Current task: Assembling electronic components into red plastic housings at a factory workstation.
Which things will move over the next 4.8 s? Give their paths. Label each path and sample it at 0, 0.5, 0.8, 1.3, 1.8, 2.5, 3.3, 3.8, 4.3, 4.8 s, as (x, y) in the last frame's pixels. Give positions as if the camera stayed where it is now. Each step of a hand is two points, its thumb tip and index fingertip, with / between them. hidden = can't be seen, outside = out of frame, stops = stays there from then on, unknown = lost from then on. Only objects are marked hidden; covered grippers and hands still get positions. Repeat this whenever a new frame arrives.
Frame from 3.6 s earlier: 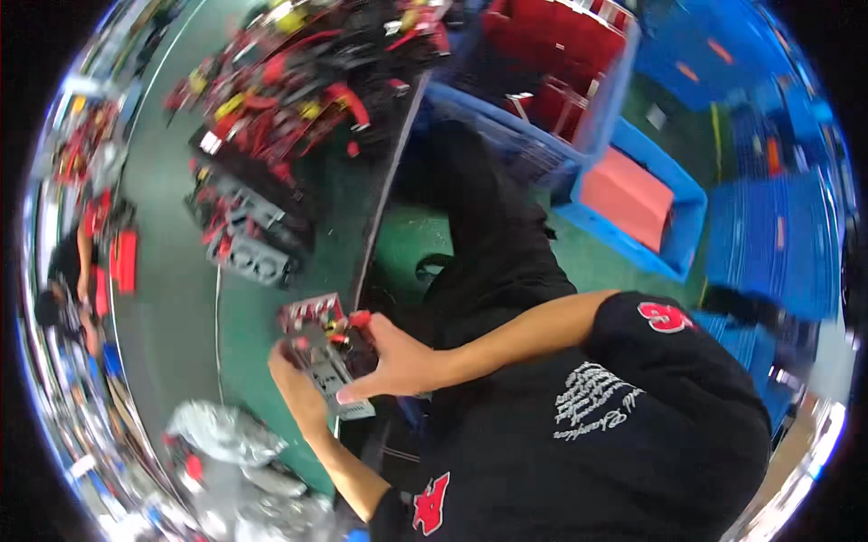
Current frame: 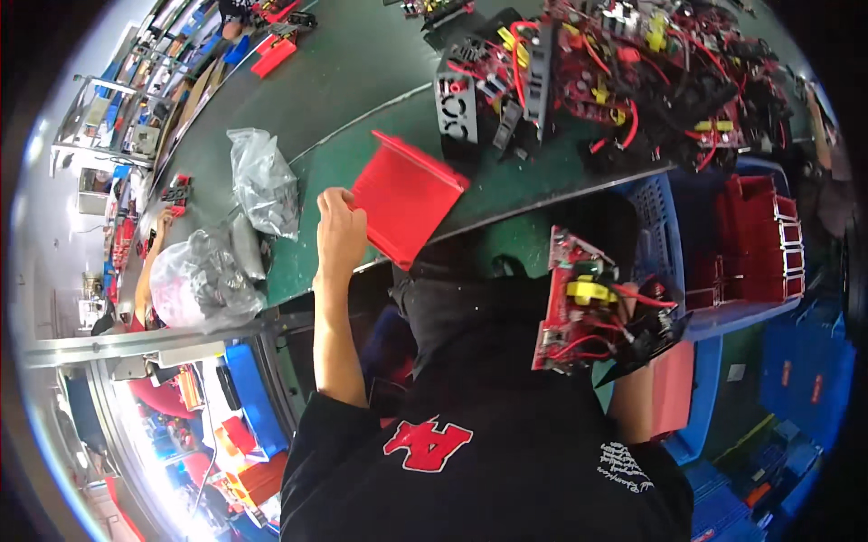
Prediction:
red circuit board with black end panels: (597, 309) (581, 267) (579, 271) (582, 253) (577, 283) (565, 280) (600, 270) (602, 265) (552, 221) (325, 122)
red circuit board with black end panels: hidden hidden hidden hidden hidden hidden (338, 35) outside hidden hidden
left hand: (352, 208)/(346, 197) (348, 218)/(334, 225) (358, 223)/(343, 204) (362, 224)/(338, 194) (364, 232)/(346, 217) (364, 217)/(349, 212) (345, 56)/(337, 45) outside (629, 12)/outside (290, 265)/(285, 262)
right hand: (665, 298)/(645, 318) (659, 304)/(617, 266) (645, 230)/(616, 261) (632, 220)/(598, 228) (626, 244)/(601, 246) (628, 266)/(600, 271) (656, 334)/(635, 292) (655, 343)/(635, 280) (586, 297)/(586, 225) (340, 104)/(343, 110)

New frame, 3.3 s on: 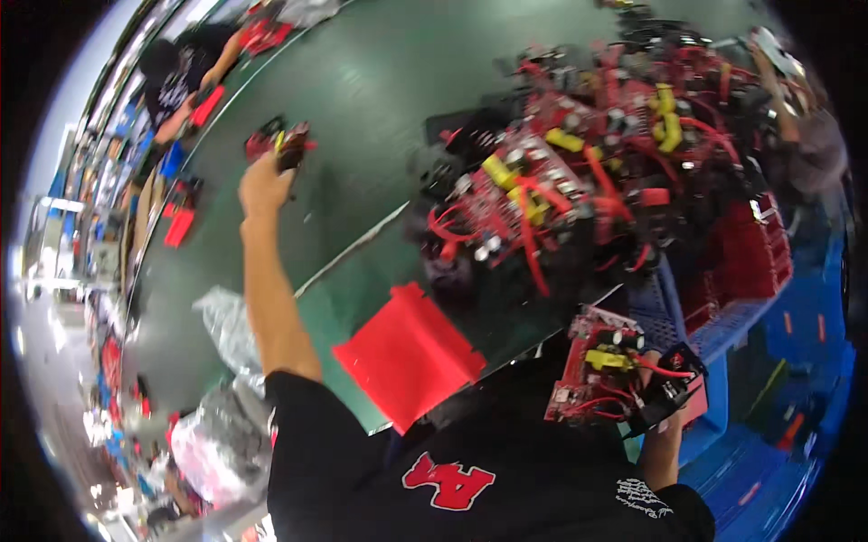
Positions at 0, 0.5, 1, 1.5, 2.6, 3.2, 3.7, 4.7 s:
red plastic housing: (408, 356) (408, 356) (408, 356) (408, 356) (408, 356) (408, 356) (421, 334) (415, 332)
red circuit board with black end panels: (614, 371) (619, 380) (569, 350) (304, 306) (328, 310) stops
red circuit board with black end panels: (278, 142) (552, 85) hidden hidden hidden hidden hidden hidden
left hand: (293, 168)/(281, 154) (537, 48)/(492, 38) (698, 194)/(637, 143) (311, 415)/(304, 412) (321, 420)/(318, 413) (392, 429)/(399, 431) (396, 388)/(366, 363) (395, 388)/(374, 370)
right hand: (670, 420)/(648, 383) (669, 432)/(649, 383) (609, 414)/(599, 340) (320, 289)/(321, 279) (400, 426)/(390, 420) (414, 425)/(406, 417) (393, 364)/(393, 357) (391, 364)/(391, 359)

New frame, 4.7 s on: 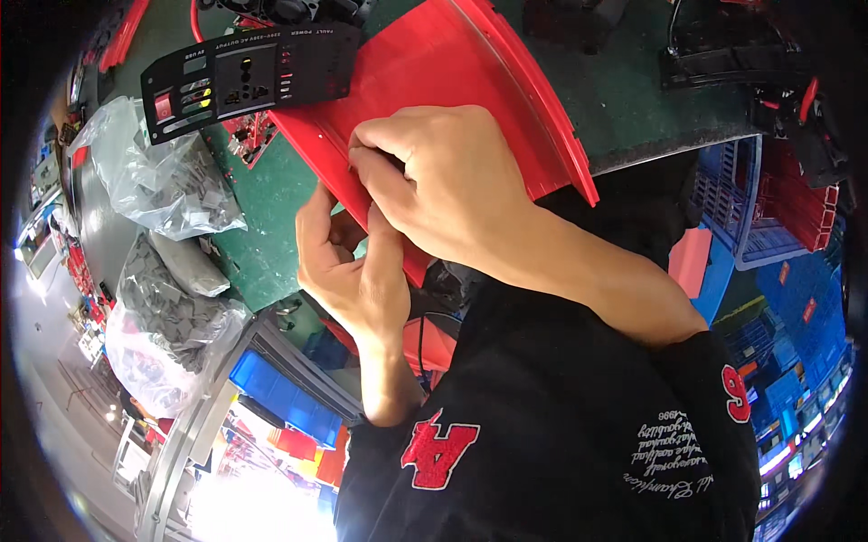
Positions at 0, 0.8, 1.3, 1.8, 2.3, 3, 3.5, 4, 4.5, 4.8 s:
red plastic housing: (434, 88) (430, 90) (430, 130) (399, 135) (412, 130) (399, 203) stops
red circuit board with black end panels: (255, 79) (255, 79) (255, 79) (255, 79) (255, 79) (255, 79) (239, 53) (123, 203) (610, 258) (622, 288)
small thin gray strip: hidden hidden (500, 256) (617, 220) (633, 223) hidden hidden hidden hidden hidden
left hand: (380, 203)/(341, 171) (379, 204)/(335, 171) (377, 191)/(342, 174) (549, 60)/(474, 20) (535, 53)/(507, 87) (297, 256)/(304, 245) (260, 78)/(247, 115) (138, 223)/(170, 163) (534, 326)/(566, 263) (551, 309)/(580, 253)
right hand: (375, 158)/(374, 149) (370, 173)/(374, 160) (523, 253)/(519, 250) (634, 221)/(630, 213) (652, 225)/(644, 212) (303, 261)/(255, 175) (251, 29)/(281, 7) unknown

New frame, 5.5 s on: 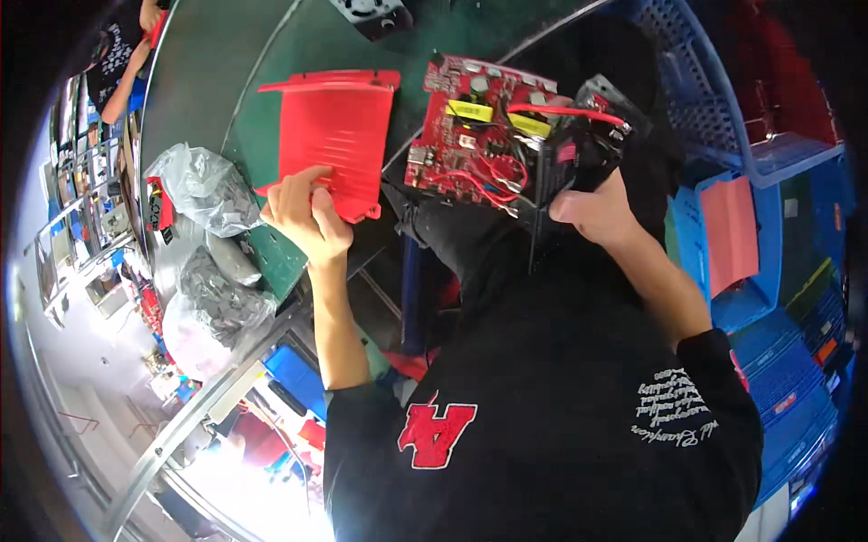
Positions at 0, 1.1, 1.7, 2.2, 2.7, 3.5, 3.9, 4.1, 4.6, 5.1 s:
red plastic housing: (334, 142) (334, 143) (323, 138) (320, 143) (325, 144) (312, 144) (311, 145) (314, 143) (298, 149) (292, 148)
red circuit board with black end panels: (505, 142) (462, 168) (446, 168) (449, 130) (467, 127) (449, 115) (452, 109) (444, 103) (457, 94) (444, 105)
left hand: (329, 188)/(335, 170) (326, 193)/(333, 179) (325, 195)/(328, 180) (357, 197)/(334, 176) (404, 199)/(370, 192) (414, 186)/(357, 169) (333, 187)/(299, 177) (298, 179)/(273, 179) (385, 178)/(345, 170) (384, 182)/(346, 175)
right hand: (554, 207)/(541, 111) (485, 258)/(480, 142) (460, 266)/(454, 136) (461, 172)/(461, 114) (478, 146)/(477, 105) (419, 143)/(419, 113) (424, 122)/(424, 100) (399, 135)/(401, 108) (405, 106)/(406, 88) (392, 120)/(397, 100)

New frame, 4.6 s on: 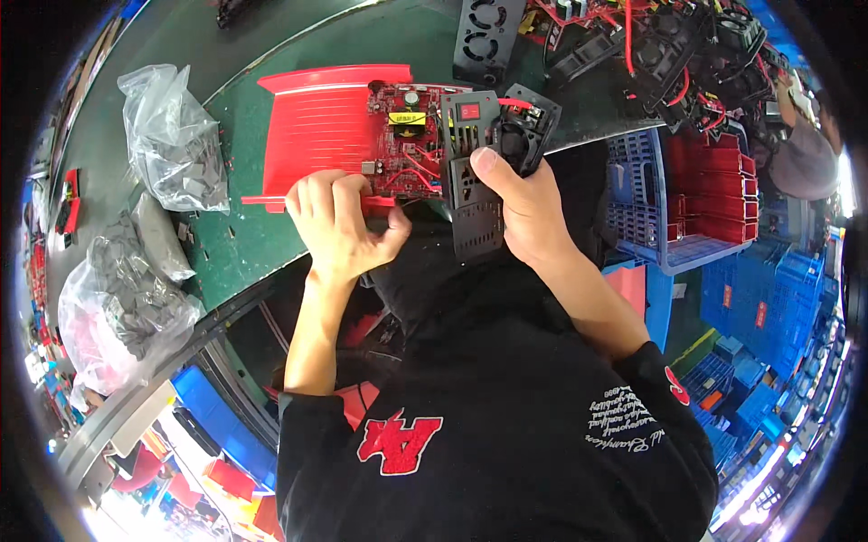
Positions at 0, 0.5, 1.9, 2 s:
red plastic housing: (325, 135) (327, 131) outside outside
red circuit board with black end panels: (443, 146) (424, 153) hidden hidden
red circuit board with black end panels: (233, 9) (233, 9) (192, 2) (187, 10)
left hand: (395, 204)/(368, 180) (395, 207)/(364, 186) (217, 21)/(204, 18) (205, 37)/(193, 36)
right hand: (481, 149)/(471, 132) (468, 156)/(463, 138) (471, 176)/(489, 138) (471, 179)/(487, 145)

